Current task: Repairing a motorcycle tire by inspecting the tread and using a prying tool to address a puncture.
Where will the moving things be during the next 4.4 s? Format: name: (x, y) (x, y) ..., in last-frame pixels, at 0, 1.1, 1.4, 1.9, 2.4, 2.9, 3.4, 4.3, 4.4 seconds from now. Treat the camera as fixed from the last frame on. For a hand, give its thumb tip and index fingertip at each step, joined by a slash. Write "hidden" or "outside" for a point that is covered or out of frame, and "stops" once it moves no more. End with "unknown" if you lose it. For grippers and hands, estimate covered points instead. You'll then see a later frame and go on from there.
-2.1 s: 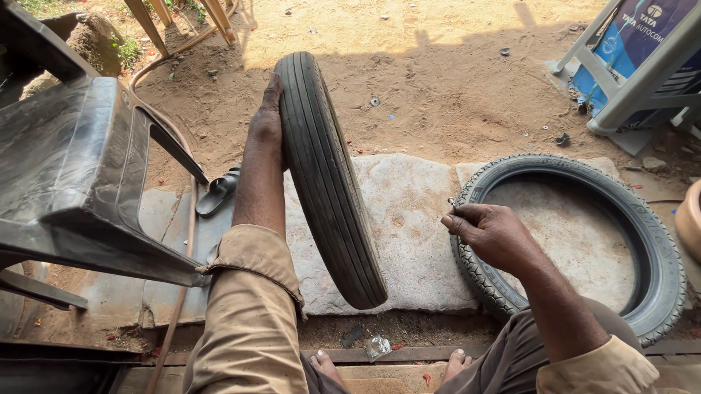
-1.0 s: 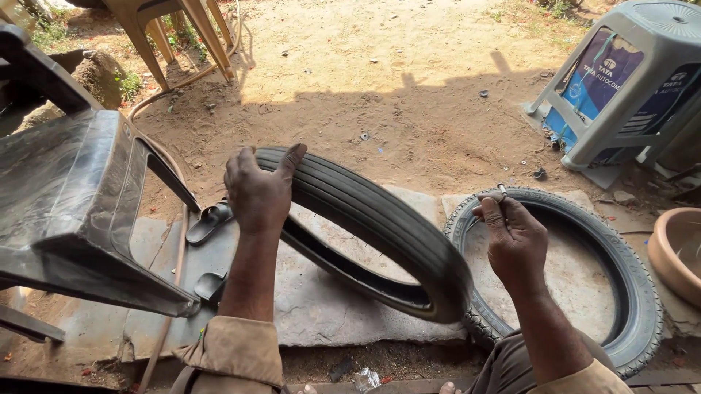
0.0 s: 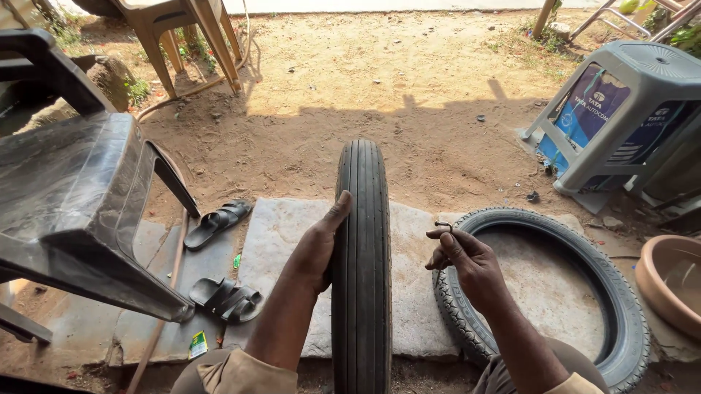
worn black ribbed motorcycle tire: (361, 266) (373, 263) (373, 262) (374, 261) (379, 261) (377, 261) (378, 265) (384, 270) (383, 269)
thin bent metal prying tool: (448, 232) (426, 128) (431, 127) (430, 127) (420, 124) (395, 118) (417, 169) (425, 124) (429, 130)
left hand: (340, 197)/(361, 207) (356, 208)/(384, 227) (356, 205)/(384, 224) (357, 203)/(384, 223) (363, 205)/(377, 222) (352, 180)/(375, 194) (361, 184)/(383, 206) (367, 192)/(389, 210) (362, 189)/(384, 208)
right hand: (445, 240)/(428, 238) (457, 121)/(419, 156) (462, 124)/(421, 155) (462, 125)/(420, 155) (448, 120)/(412, 152) (417, 115)/(390, 152) (444, 171)/(414, 202) (452, 120)/(422, 158) (457, 128)/(425, 166)

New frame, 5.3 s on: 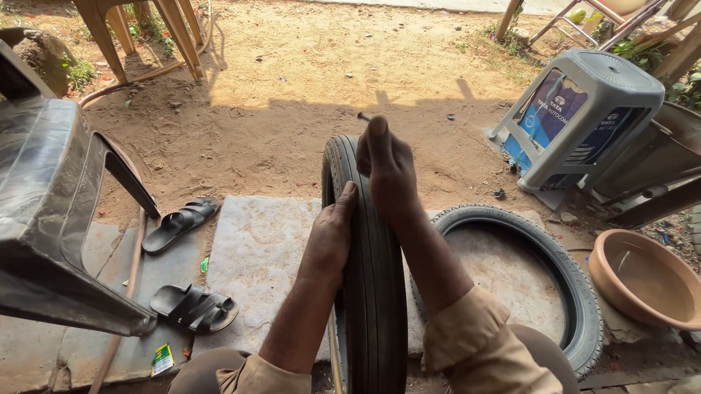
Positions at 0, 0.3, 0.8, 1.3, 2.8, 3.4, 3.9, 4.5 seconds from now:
worn black ribbed motorcycle tire: (369, 264) (375, 264) (382, 266) (360, 263) (350, 260) (365, 260) (370, 261) (353, 260)
thin bent metal prying tool: (367, 120) (428, 230) (422, 103) (413, 275) (436, 210) (410, 109) (412, 106) (375, 252)
left hand: (350, 183)/(375, 206) (359, 190)/(378, 214) (368, 197)/(388, 213) (335, 179)/(360, 196) (320, 174)/(343, 185) (337, 184)/(365, 197) (333, 186)/(357, 195) (328, 175)/(350, 180)
right hand: (383, 125)/(373, 164) (450, 246)/(417, 266) (449, 88)/(427, 134) (433, 274)/(402, 292) (460, 215)/(415, 246) (434, 100)/(408, 135) (436, 96)/(412, 138) (390, 270)/(377, 291)

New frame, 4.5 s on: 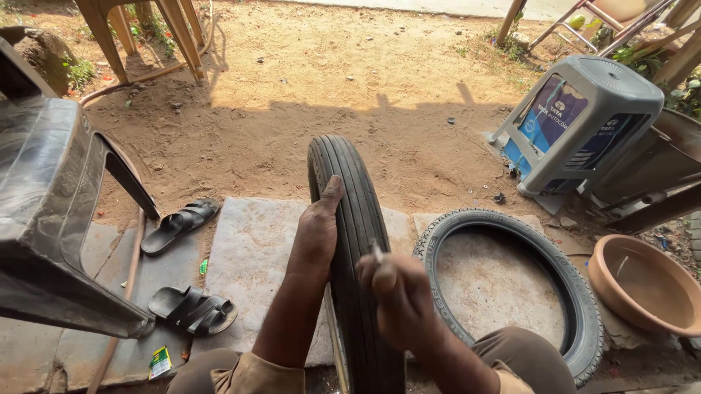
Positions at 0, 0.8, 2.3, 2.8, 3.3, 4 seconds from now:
thin bent metal prying tool: (378, 255) (400, 105) (369, 344) (398, 101) (448, 252) (344, 118)
left hand: (330, 177)/(352, 183) (345, 187)/(370, 202) (340, 179)/(363, 194) (345, 185)/(369, 199) (330, 179)/(353, 191) (336, 183)/(361, 197)
right hand: (394, 274)/(379, 295) (421, 95)/(398, 138) (392, 351)/(386, 339) (418, 90)/(398, 122) (474, 264)/(427, 289) (368, 114)/(359, 159)

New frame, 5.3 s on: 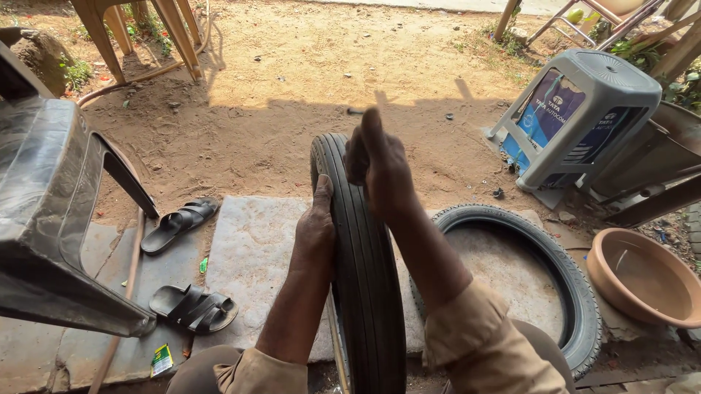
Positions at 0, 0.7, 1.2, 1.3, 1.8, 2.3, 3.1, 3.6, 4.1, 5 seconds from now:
worn black ribbed motorcycle tire: (361, 264) (363, 265) (354, 261) (354, 261) (372, 262) (372, 258) (376, 263) (355, 264) (371, 265) (351, 265)
thin bent metal prying tool: (357, 117) (382, 111) (431, 215) (442, 282) (387, 92) (435, 170) (384, 90) (421, 260) (386, 105) (427, 292)
left hand: (320, 180)/(346, 199) (324, 182)/(354, 194) (312, 172)/(344, 196) (314, 174)/(344, 194) (339, 189)/(366, 197) (338, 182)/(367, 196) (343, 189)/(364, 193) (316, 171)/(344, 190) (330, 182)/(361, 192) (305, 171)/(338, 187)
right hand: (376, 118)/(367, 165) (403, 104)/(391, 153) (455, 227)/(412, 251) (467, 290)/(422, 306) (405, 73)/(393, 114) (462, 178)/(424, 211) (402, 71)/(396, 115) (441, 272)/(406, 290) (401, 92)/(395, 139) (445, 307)/(413, 335)

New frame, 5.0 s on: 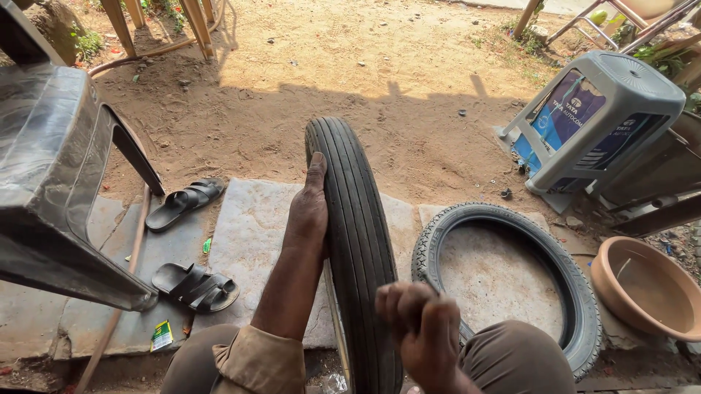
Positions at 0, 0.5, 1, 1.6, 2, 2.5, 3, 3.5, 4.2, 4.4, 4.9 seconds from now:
worn black ribbed motorcycle tire: (355, 255) (361, 255) (360, 253) (371, 254) (364, 251) (369, 252) (358, 240) (368, 239) (367, 248) (366, 246) (366, 251)
thin bent metal prying tool: (433, 288) (381, 75) (426, 325) (401, 227) (386, 169) (436, 295) (504, 219) (475, 226) (479, 226) (469, 234) (474, 233)
left hand: (315, 157)/(346, 175) (326, 160)/(355, 184) (325, 156)/(354, 174) (337, 166)/(365, 187) (331, 163)/(360, 177) (340, 165)/(366, 188) (324, 176)/(356, 193) (333, 171)/(363, 190) (336, 176)/(365, 196) (336, 182)/(366, 194) (331, 182)/(360, 193)
right hand: (450, 304)/(414, 330) (398, 70)/(382, 117) (444, 343)/(410, 344) (392, 54)/(385, 100) (413, 181)/(387, 211) (468, 312)/(429, 330) (520, 223)/(479, 215) (481, 227)/(470, 214) (505, 229)/(459, 228) (490, 236)/(462, 249) (483, 237)/(460, 225)

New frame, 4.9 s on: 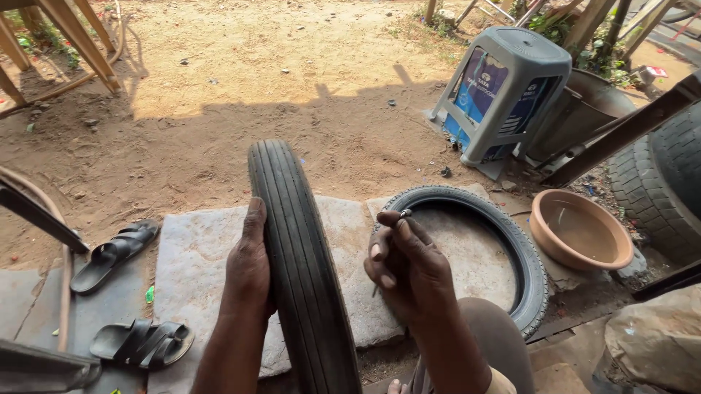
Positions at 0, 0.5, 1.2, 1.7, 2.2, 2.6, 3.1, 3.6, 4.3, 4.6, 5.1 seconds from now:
worn black ribbed motorcycle tire: (303, 266) (311, 273) (311, 273) (317, 265) (319, 263) (305, 266) (313, 266) (306, 268) (319, 266) (305, 268) (314, 266)
thin bent metal prying tool: (399, 224) (381, 229) (347, 214) (359, 162) (304, 139) (262, 210) (282, 127) (243, 216) (263, 84) (230, 231) (281, 209)
left hand: (249, 205)/(286, 208) (260, 205)/(299, 211) (258, 202)/(296, 211) (299, 211)/(312, 218) (289, 202)/(310, 208) (265, 190)/(294, 198) (264, 198)/(303, 200) (258, 196)/(290, 194) (267, 202)/(296, 196) (256, 199)/(287, 197) (263, 199)/(285, 198)
right hand: (407, 227)/(384, 220) (407, 206)/(385, 246) (387, 193)/(346, 222) (391, 150)/(369, 195) (322, 63)/(314, 102) (270, 216)/(286, 234) (294, 116)/(302, 160) (248, 224)/(265, 237) (254, 73)/(270, 117) (235, 240)/(259, 251) (292, 219)/(307, 250)

